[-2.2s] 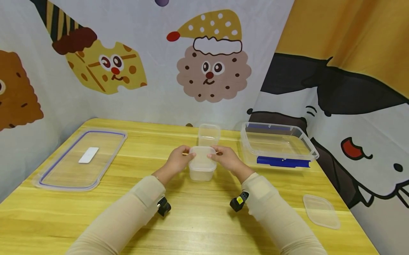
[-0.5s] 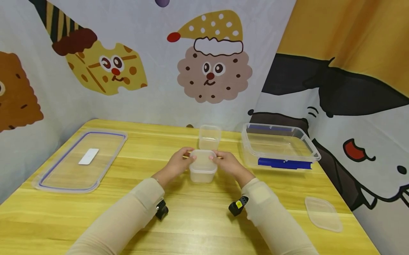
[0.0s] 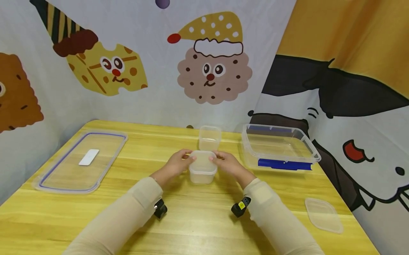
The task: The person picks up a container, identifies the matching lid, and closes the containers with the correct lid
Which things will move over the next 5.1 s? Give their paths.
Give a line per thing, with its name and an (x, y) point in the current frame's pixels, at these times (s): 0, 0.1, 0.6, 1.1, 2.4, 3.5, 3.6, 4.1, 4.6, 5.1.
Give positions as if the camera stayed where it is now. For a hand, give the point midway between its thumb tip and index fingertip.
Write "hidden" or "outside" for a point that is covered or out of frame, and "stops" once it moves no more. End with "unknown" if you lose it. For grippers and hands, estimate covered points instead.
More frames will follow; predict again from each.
left hand: (194, 155) (194, 155) (196, 162) (196, 163) (195, 151) (195, 154) (195, 154) (195, 153) (190, 153) (189, 157)
right hand: (211, 155) (210, 156) (211, 164) (211, 164) (212, 151) (212, 153) (211, 153) (212, 152) (216, 151) (220, 155)

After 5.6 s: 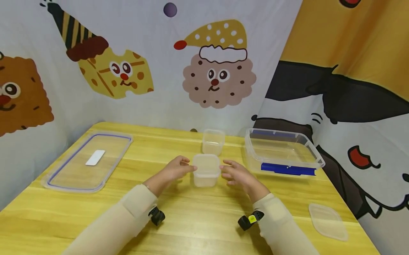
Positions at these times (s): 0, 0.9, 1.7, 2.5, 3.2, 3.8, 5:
small translucent square lid: (206, 165) (206, 166) (206, 165) (204, 163) (196, 158) (187, 150) (174, 143)
small clear square container: (206, 175) (206, 176) (205, 175) (203, 174) (196, 167) (187, 159) (174, 153)
left hand: (193, 165) (197, 175) (198, 174) (195, 173) (187, 166) (178, 157) (165, 149)
right hand: (223, 163) (220, 169) (217, 171) (215, 170) (207, 164) (198, 155) (184, 149)

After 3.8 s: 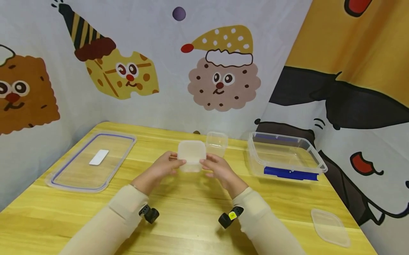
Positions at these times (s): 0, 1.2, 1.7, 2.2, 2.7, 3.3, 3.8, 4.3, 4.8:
small translucent square lid: (192, 152) (179, 145) (176, 143) (173, 140) (172, 138) (170, 137) stops
small clear square container: (192, 161) (179, 154) (176, 151) (173, 148) (172, 146) (170, 145) (169, 143) stops
left hand: (183, 159) (169, 150) (166, 147) (164, 145) (163, 143) (161, 141) (159, 140) unknown
right hand: (202, 157) (189, 151) (186, 148) (183, 146) (180, 143) (179, 142) (176, 141) stops

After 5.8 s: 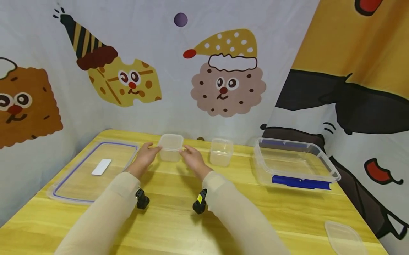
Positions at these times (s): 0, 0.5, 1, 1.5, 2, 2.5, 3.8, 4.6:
left hand: (156, 144) (156, 145) (161, 147) (171, 149) (184, 151) (194, 151) (201, 148) (207, 148)
right hand: (182, 147) (189, 150) (194, 151) (202, 152) (211, 151) (222, 149) (238, 146) (234, 149)

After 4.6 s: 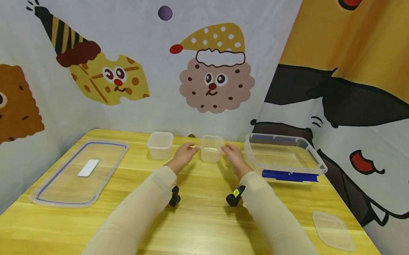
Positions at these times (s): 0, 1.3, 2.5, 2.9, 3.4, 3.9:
small clear square container: (212, 149) (212, 149) (211, 152) (211, 156) (210, 164) (209, 170)
left hand: (197, 145) (204, 146) (202, 147) (202, 151) (200, 159) (199, 168)
right hand: (225, 146) (223, 147) (223, 148) (225, 152) (223, 160) (223, 167)

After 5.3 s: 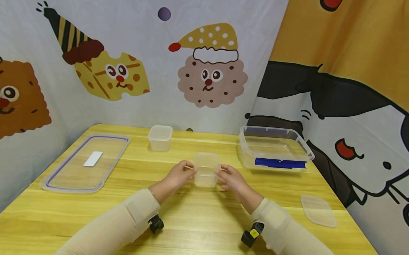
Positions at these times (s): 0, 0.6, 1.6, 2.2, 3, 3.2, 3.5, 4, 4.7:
right hand: (219, 169) (218, 172) (218, 173) (222, 170) (247, 161) (257, 161) (274, 163) (299, 173) (318, 187)

